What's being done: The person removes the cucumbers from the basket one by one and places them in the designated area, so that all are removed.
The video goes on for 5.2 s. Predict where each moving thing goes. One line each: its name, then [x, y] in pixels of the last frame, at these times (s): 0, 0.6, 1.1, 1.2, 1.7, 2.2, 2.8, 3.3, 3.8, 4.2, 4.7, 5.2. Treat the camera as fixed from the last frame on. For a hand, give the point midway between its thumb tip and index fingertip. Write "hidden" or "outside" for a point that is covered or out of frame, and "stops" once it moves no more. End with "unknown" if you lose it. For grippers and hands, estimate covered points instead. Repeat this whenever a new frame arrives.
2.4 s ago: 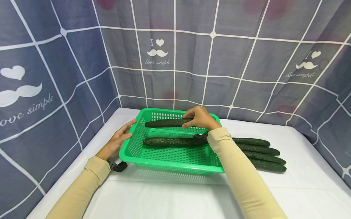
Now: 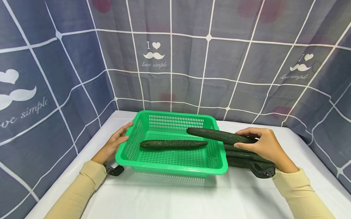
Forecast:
dark green cucumber: [223, 137] [235, 146] [247, 153] [249, 153] [258, 159] [260, 166] [259, 170] [258, 172] stops
right hand: [236, 140] [249, 150] [261, 156] [262, 158] [273, 164] [275, 172] [264, 176] [263, 179] [264, 177] [261, 172] [254, 163] [243, 156]

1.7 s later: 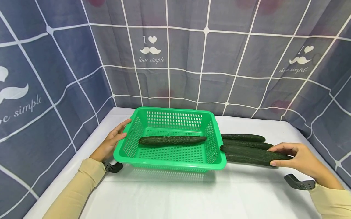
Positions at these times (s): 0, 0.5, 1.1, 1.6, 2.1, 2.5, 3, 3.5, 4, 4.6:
dark green cucumber: [257, 155] [259, 162] [258, 166] [257, 168] stops
right hand: [272, 158] [274, 167] [263, 170] [261, 173] [263, 171] [260, 167] [253, 159] [242, 151] [231, 144] [223, 137]

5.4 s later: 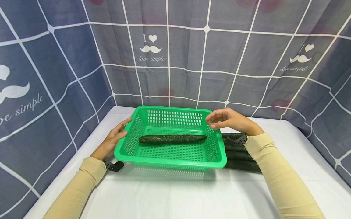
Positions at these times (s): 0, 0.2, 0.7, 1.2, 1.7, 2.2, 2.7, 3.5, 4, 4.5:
dark green cucumber: [173, 139] [173, 139] [173, 139] [173, 139] [173, 139] [173, 139] [173, 139] [173, 139] [172, 137] [174, 131]
right hand: [209, 126] [204, 124] [195, 121] [187, 123] [182, 125] [177, 129] [177, 136] [177, 141] [176, 137] [178, 132]

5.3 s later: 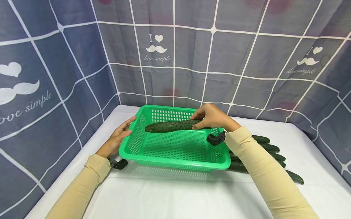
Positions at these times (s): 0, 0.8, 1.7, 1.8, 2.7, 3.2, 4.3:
dark green cucumber: [181, 125] [199, 128] [223, 143] [226, 143] [250, 159] [261, 166] [256, 176]
right hand: [191, 126] [212, 130] [237, 146] [240, 147] [265, 163] [277, 172] [272, 182]

